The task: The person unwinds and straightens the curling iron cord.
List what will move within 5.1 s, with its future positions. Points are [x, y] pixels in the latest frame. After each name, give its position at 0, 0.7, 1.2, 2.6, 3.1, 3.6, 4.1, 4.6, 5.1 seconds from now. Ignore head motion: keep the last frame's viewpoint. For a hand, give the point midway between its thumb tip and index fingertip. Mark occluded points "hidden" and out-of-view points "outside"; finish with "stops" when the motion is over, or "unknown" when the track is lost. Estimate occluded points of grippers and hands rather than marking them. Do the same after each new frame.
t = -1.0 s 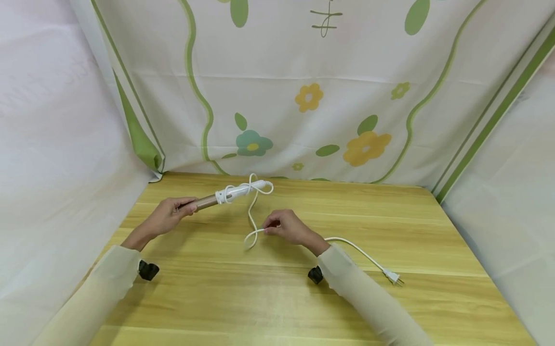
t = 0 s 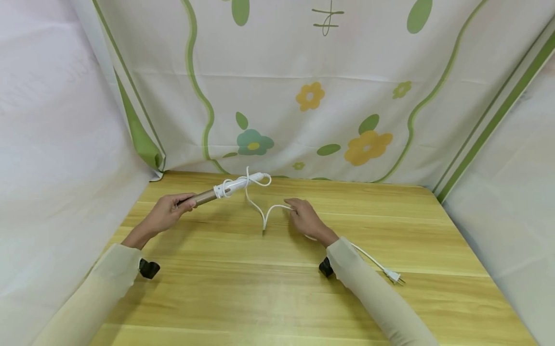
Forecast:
right hand: [287, 207] [272, 206] [261, 209] [263, 238] [277, 207] [285, 190] [288, 196] [283, 232] [278, 240]

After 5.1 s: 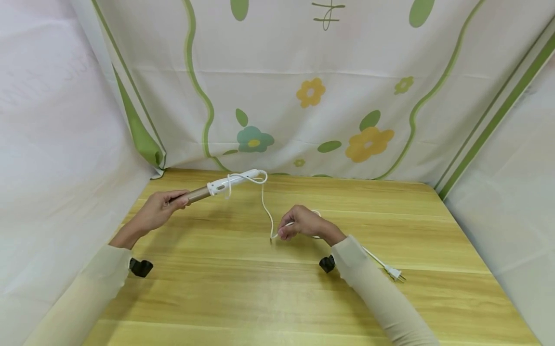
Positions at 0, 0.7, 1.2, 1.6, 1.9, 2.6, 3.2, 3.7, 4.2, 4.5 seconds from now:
right hand: [279, 237] [267, 223] [268, 212] [265, 204] [262, 223] [273, 230] [273, 219] [274, 206] [277, 191] [276, 216]

